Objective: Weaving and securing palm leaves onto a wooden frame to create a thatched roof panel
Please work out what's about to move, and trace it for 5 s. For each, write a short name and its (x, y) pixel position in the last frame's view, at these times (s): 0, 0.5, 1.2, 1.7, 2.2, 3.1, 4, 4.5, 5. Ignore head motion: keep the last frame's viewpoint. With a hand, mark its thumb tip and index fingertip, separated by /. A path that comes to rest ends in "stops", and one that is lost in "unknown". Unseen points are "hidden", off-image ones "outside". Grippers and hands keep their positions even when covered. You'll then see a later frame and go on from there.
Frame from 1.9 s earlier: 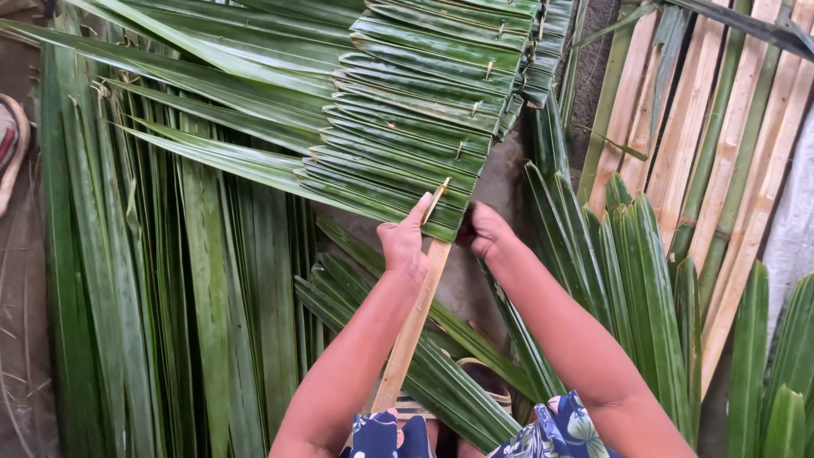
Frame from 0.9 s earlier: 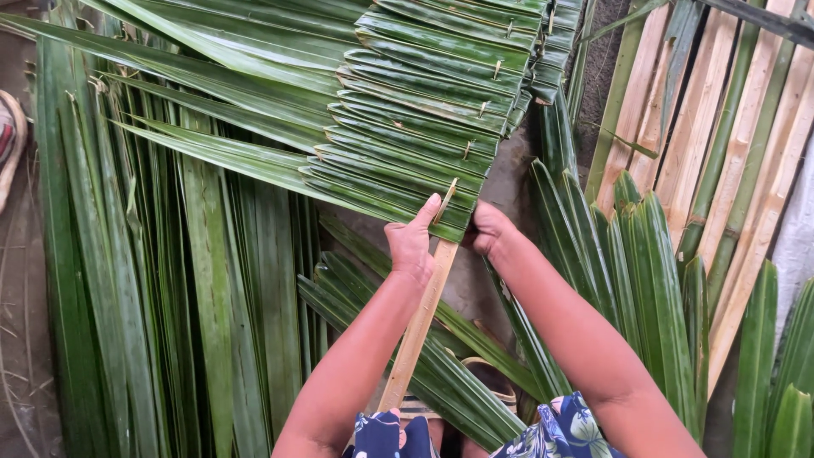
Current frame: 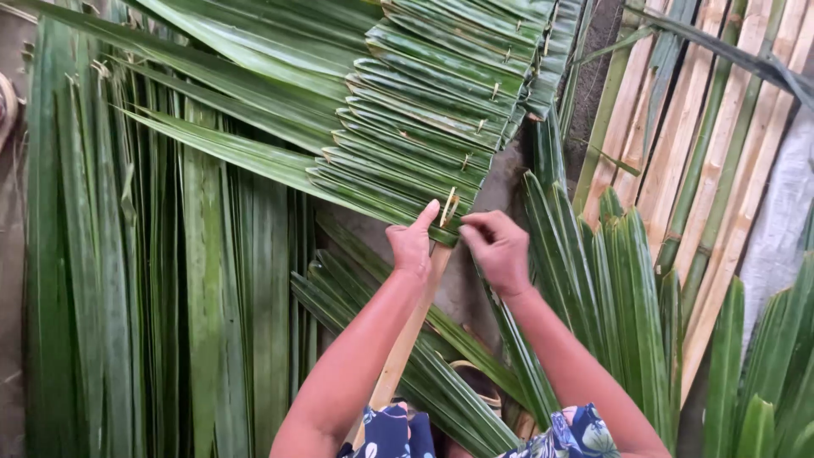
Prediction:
palm leaf thatch panel on a bamboo slat: (430, 117) (431, 107) (435, 101) (439, 104) (435, 103) (436, 102) (457, 110) stops
thin tan binding strip: (449, 209) (433, 230) (467, 182) (433, 197) (420, 203) (446, 167) (440, 201) stops
long green palm leaf: hidden hidden hidden hidden hidden hidden (569, 325) (569, 315) (545, 317)
left hand: (433, 214)/(421, 219) (429, 211)/(419, 218) (420, 198)/(407, 212) (416, 200)/(409, 204) (423, 187)/(417, 195) (443, 208)/(445, 228) (377, 251)/(394, 251) (504, 333)/(509, 331) (516, 297)/(511, 297)
right hand: (463, 227)/(462, 220) (431, 279)/(425, 276) (467, 138)/(464, 121) (392, 179)/(389, 177) (398, 180)/(394, 180) (435, 225)/(436, 264) (626, 377)/(629, 363) (559, 348)/(589, 339) (603, 344)/(612, 335)

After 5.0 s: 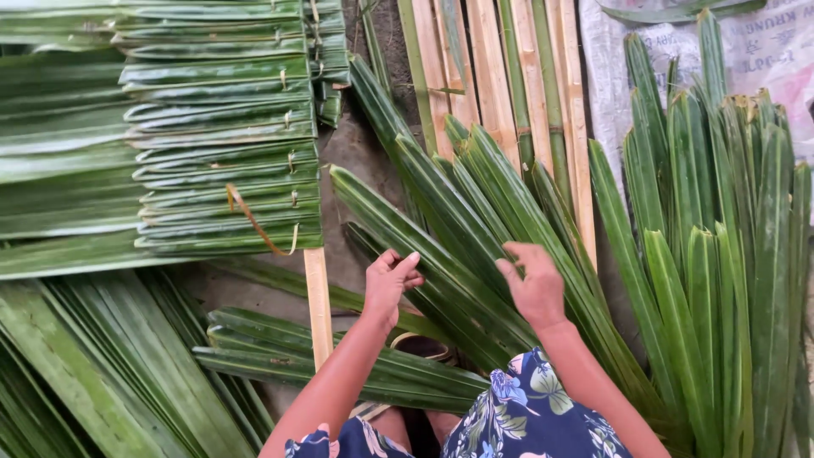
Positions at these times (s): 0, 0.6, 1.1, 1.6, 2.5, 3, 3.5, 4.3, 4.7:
pair of long green palm leaves: hidden hidden hidden hidden (453, 293) (451, 293) (454, 296) (476, 285) (469, 284)
long green palm leaf: (439, 265) (455, 257) (455, 257) (455, 257) (455, 257) (455, 257) (455, 257) hidden hidden
narrow dark green palm leaf: (581, 261) (583, 262) (604, 253) (595, 244) stops
left hand: (415, 257)/(413, 259) (414, 278)/(414, 270) (420, 281)/(424, 269) (417, 285)/(421, 274) (430, 278)/(434, 272) (427, 283)/(424, 276) (432, 286)/(429, 280) (445, 274)/(440, 271) (448, 276)/(443, 270)
right hand: (499, 260)/(505, 248) (569, 260)/(585, 248) (593, 254)/(616, 234) (527, 255)/(552, 235) (519, 249)/(541, 223) (522, 246)/(537, 221) (514, 253)/(516, 237) (477, 290)/(480, 275) (475, 291)/(480, 277)

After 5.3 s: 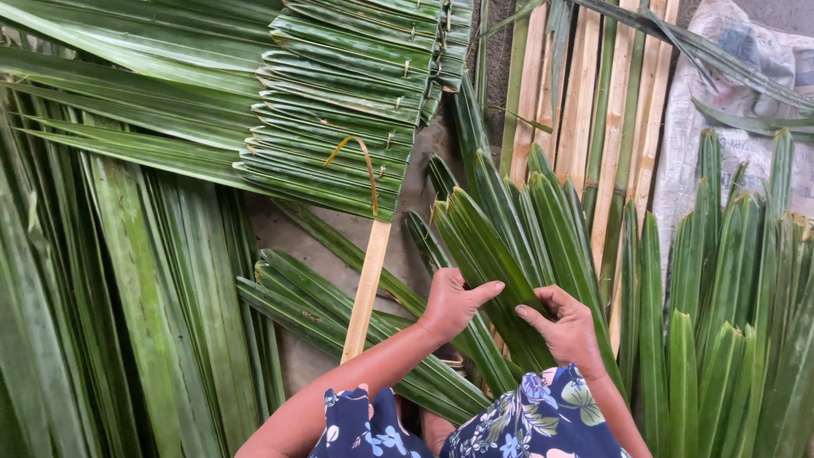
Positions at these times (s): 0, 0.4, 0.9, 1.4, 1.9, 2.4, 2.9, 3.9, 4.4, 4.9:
pair of long green palm leaves: (515, 299) (473, 292) (404, 243) (399, 243) stops
left hand: (491, 287)/(485, 284) (433, 282)/(427, 304) (334, 235)/(324, 229) (332, 232)/(324, 229) (373, 226)/(360, 224) (372, 227)/(359, 224) (371, 230)/(361, 235) stops
right hand: (517, 309)/(526, 299) (518, 319)/(518, 300) (399, 259)/(399, 250) (394, 253)/(393, 242) (387, 256)/(388, 245) (391, 256)/(390, 245) (394, 254)/(390, 243) (401, 250)/(389, 236) (401, 251)/(389, 236) (419, 237)/(417, 214)

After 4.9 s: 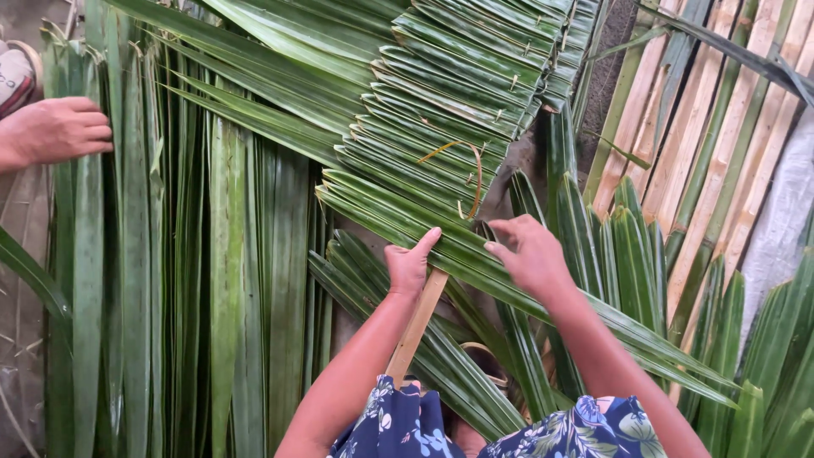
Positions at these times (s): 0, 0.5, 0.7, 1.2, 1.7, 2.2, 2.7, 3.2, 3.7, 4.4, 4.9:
pair of long green palm leaves: (463, 254) (460, 252) (457, 252) (414, 231) (411, 230) (374, 214) (363, 212) (367, 212) (363, 216) stops
left hand: (441, 236)/(427, 235) (440, 230)/(428, 227) (436, 235)/(426, 233) (436, 231)/(427, 229) (431, 237)/(416, 269) (335, 189)/(292, 170) (454, 229)/(440, 234) (451, 226)/(438, 233) (453, 228)/(445, 237) (444, 241)/(435, 249) (441, 246)/(429, 249)
right hand: (489, 251)/(490, 228) (471, 269)/(479, 251) (466, 259)/(475, 250) (439, 238)/(445, 247) (443, 237)/(447, 234) (452, 237)/(456, 232) (449, 236)/(453, 231) (465, 226)/(492, 227) (449, 228)/(484, 220) (478, 235)/(482, 230) (485, 231)/(495, 226)

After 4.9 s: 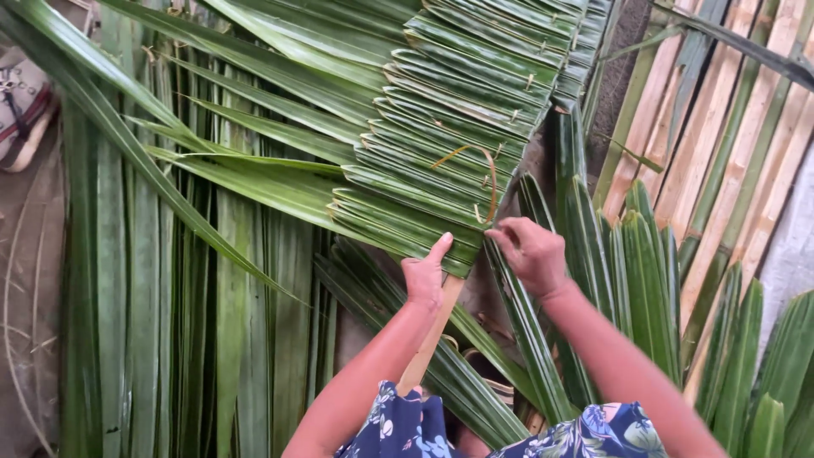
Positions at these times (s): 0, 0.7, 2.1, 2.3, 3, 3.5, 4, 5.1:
pair of long green palm leaves: (369, 219) (373, 213) (375, 204) (375, 205) (374, 206) (369, 208) (373, 207) (377, 199)
left hand: (445, 247)/(433, 250) (458, 235)/(446, 239) (465, 228)/(452, 227) (463, 229)/(449, 224) (458, 222)/(439, 216) (450, 227)/(431, 224) (452, 228)/(436, 230) (459, 220)/(436, 238)
right hand: (488, 233)/(499, 228) (460, 278)/(452, 281) (474, 236)/(471, 239) (477, 237)/(470, 238) (476, 193)/(467, 201) (482, 211)/(475, 224) (474, 243)/(468, 249) (448, 275)/(455, 266)

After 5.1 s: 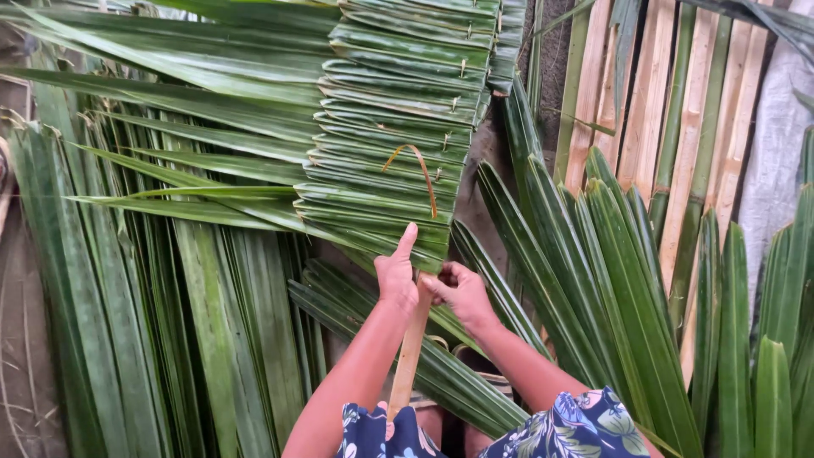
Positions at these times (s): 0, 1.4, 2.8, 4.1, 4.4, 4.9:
left hand: (422, 223)/(406, 245) (424, 232)/(414, 246) (422, 224)/(405, 222) stops
right hand: (421, 280)/(428, 270) (435, 264)/(438, 254) (430, 220)/(432, 219) (420, 211)/(425, 209) (419, 209)/(425, 209) (445, 216)/(446, 229)

